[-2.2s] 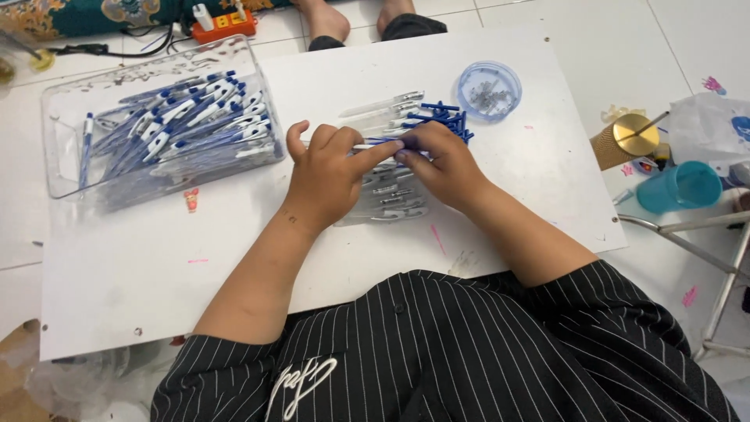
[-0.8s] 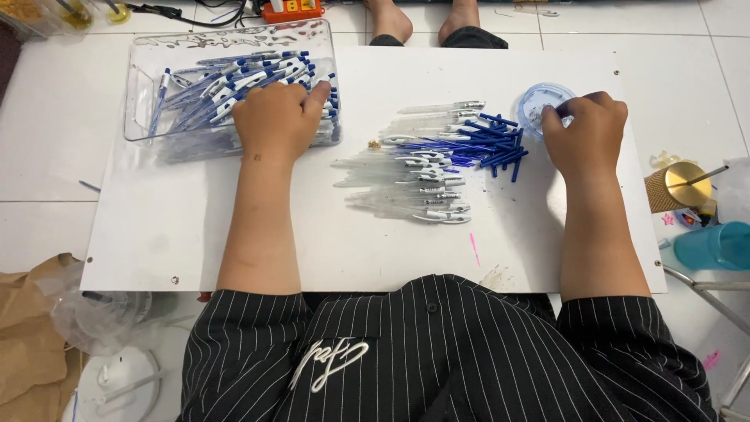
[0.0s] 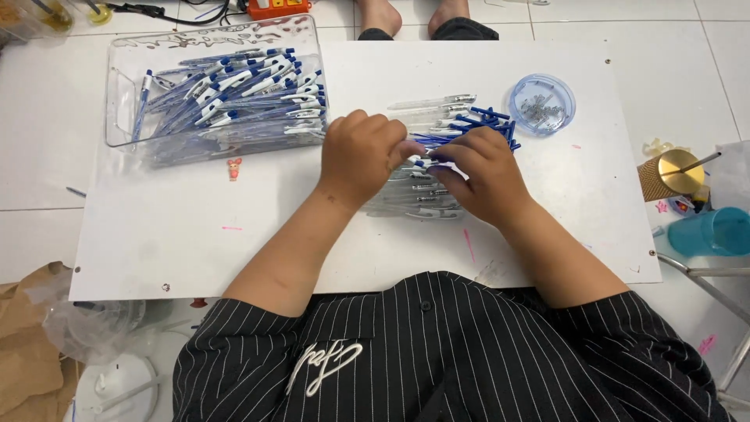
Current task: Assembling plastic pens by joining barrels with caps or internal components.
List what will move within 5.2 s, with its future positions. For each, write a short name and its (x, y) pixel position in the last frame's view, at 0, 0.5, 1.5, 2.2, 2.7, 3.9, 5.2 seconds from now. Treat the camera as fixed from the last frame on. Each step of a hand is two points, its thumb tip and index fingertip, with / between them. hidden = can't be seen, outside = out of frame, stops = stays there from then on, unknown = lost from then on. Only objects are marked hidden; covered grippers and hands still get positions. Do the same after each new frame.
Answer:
clear pen with white clip: (415, 161) (419, 164) (422, 164) (425, 152) (406, 130) (379, 112) (436, 142)
left hand: (427, 145)/(394, 143) (434, 152)/(406, 148) (412, 157)/(414, 158) (413, 158)/(405, 154) (389, 135)/(387, 132) (363, 113)/(363, 111) (429, 149)/(425, 156)
right hand: (435, 163)/(433, 151) (430, 169)/(430, 162) (442, 165)/(436, 167) (465, 144)/(459, 147) (522, 116)/(512, 135) (501, 123)/(493, 116) (435, 159)/(437, 154)

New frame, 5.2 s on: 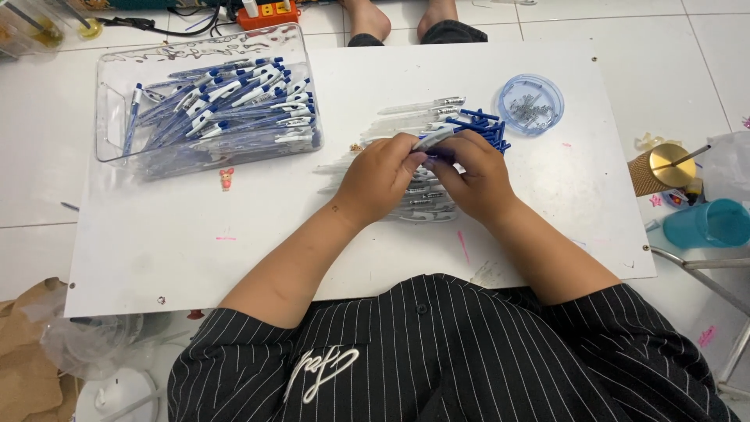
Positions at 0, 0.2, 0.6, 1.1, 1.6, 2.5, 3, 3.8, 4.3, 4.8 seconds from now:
left hand: (422, 148)/(419, 155) (423, 142)/(423, 149) (417, 148)/(418, 133) (399, 151)/(391, 138) (283, 87)/(268, 121) (416, 145)/(392, 139) (419, 146)/(395, 143) (400, 139)/(412, 132) (381, 142)/(423, 118) (392, 150)/(434, 132)
right hand: (430, 158)/(431, 153) (426, 162)/(430, 146) (463, 132)/(459, 123) (532, 108)/(538, 101) (526, 109)/(532, 111) (439, 162)/(432, 158) (430, 166)/(428, 165) (481, 128)/(471, 148) (510, 111)/(499, 123) (462, 144)/(455, 123)

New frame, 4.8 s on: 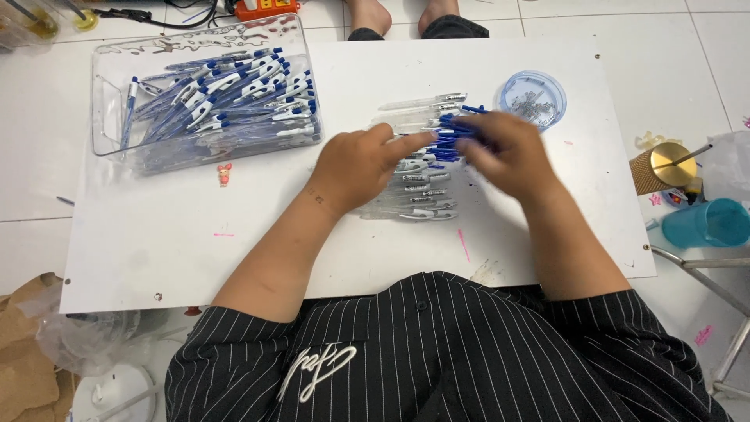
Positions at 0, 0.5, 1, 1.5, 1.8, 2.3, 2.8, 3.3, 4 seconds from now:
clear pen with white clip: (410, 163) (410, 163) (418, 164) (396, 151) (392, 151) (396, 135) (400, 136) (413, 151) hidden
blue ink refill: hidden hidden (435, 162) (459, 121) hidden hidden hidden hidden hidden
left hand: (392, 148)/(434, 130) (396, 149)/(427, 137) (409, 156)/(436, 146) (384, 139)/(412, 122) (386, 137)/(411, 117) (429, 144)/(440, 147) (433, 150)/(439, 157) (402, 158)/(410, 144) (294, 77)/(273, 110)
right hand: (462, 142)/(456, 121) (454, 148)/(449, 140) (440, 160)/(439, 153) (494, 119)/(494, 117) (459, 145)/(459, 136) (460, 129)/(441, 164) (456, 128)/(440, 165) (529, 85)/(531, 79) (521, 102)/(529, 95)

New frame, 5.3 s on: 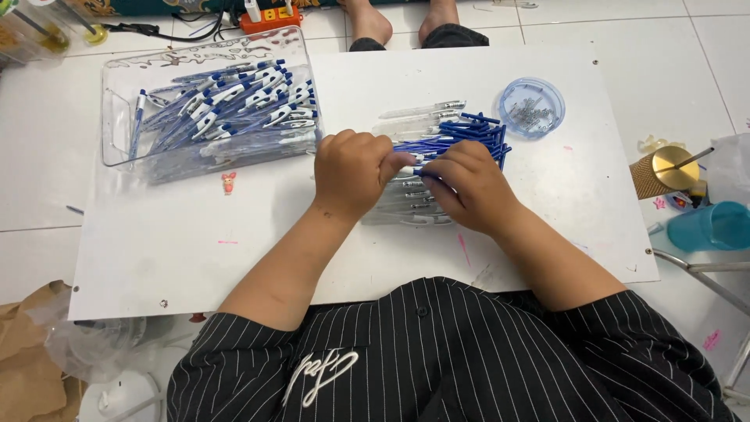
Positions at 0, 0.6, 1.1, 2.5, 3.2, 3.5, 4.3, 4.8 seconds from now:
clear pen with white clip: (405, 171) (420, 168) (368, 144) (408, 160) (410, 167) (408, 162) (369, 146) (369, 146)
left hand: (419, 157)/(381, 162) (438, 170)/(411, 164) (395, 131)/(368, 141) (431, 172)/(420, 157) (418, 161)/(412, 157) (420, 171)/(409, 151) (308, 74)/(290, 69) (294, 81)/(283, 130)
right hand: (428, 176)/(421, 169) (437, 168)/(432, 174) (502, 127)/(493, 122) (433, 161)/(420, 197) (418, 178)/(412, 168) (450, 156)/(444, 150) (532, 102)/(537, 93) (525, 108)/(533, 106)

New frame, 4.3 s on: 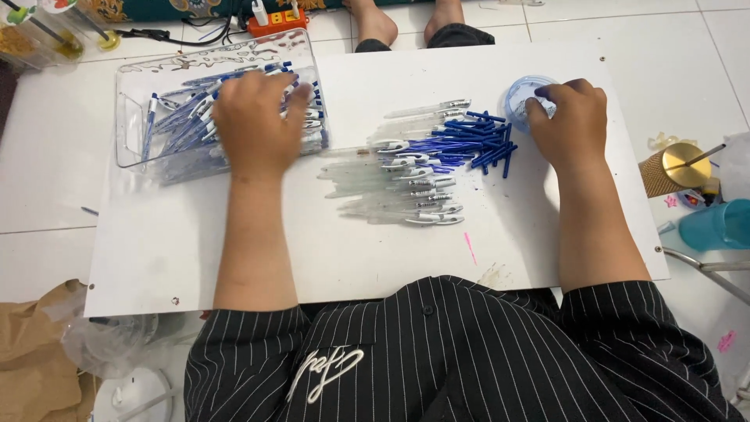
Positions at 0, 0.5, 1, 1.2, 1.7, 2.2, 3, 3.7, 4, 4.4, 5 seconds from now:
clear pen with white clip: hidden hidden hidden (378, 149) (418, 166) (424, 170) (402, 162) (412, 164) (391, 148) (388, 146) (382, 125)
left hand: (310, 81)/(293, 76) (298, 88)/(287, 136) (337, 92)/(301, 117) (410, 147)/(367, 146) (435, 171)/(404, 163) (428, 169)/(419, 161) (399, 147)/(411, 136) (405, 158)/(418, 147) (380, 136)/(391, 124) (412, 154)/(419, 152) (416, 152)/(429, 156)
right hand: (533, 104)/(538, 95) (527, 110)/(535, 108) (520, 101)/(522, 99) (444, 160)/(439, 145) (430, 179)/(425, 170) (438, 170)/(433, 169) (513, 119)/(501, 120) (458, 154)/(453, 143) (483, 130)/(479, 123) (444, 153)/(434, 146) (444, 160)/(429, 152)

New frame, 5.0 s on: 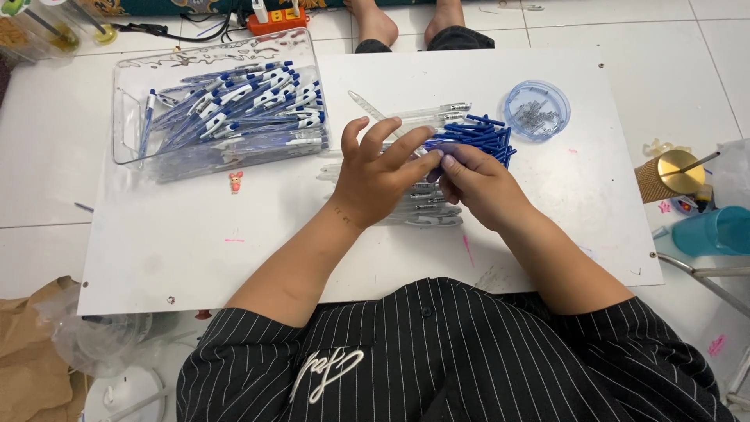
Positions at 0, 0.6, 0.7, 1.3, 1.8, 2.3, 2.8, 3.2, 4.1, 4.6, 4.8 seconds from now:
clear pen with white clip: (387, 123) (413, 161) (413, 162) hidden hidden hidden hidden hidden hidden hidden hidden
clear pen with white clip: hidden hidden hidden hidden hidden (342, 133) (414, 156) (424, 162) (410, 170) (423, 165) (410, 161)
blue ink refill: hidden hidden hidden hidden hidden hidden hidden hidden hidden (444, 161) (454, 139)
left hand: (421, 151)/(435, 156) (411, 164)/(418, 149) (415, 167)/(419, 148) (292, 86)/(267, 112) (287, 79)/(271, 128) (347, 103)/(318, 108) (423, 170)/(404, 138) (412, 157)/(417, 150) (394, 156)/(434, 141) (408, 160)/(447, 147) (395, 152)/(434, 132)
right hand: (448, 160)/(432, 151) (527, 107)/(527, 93) (544, 107)/(544, 93) (545, 115)/(545, 112) (538, 110)/(545, 110) (484, 124)/(486, 113) (451, 157)/(447, 153) (451, 159)/(440, 171) (463, 145)/(468, 128) (446, 162)/(447, 158) (471, 139)/(469, 133)

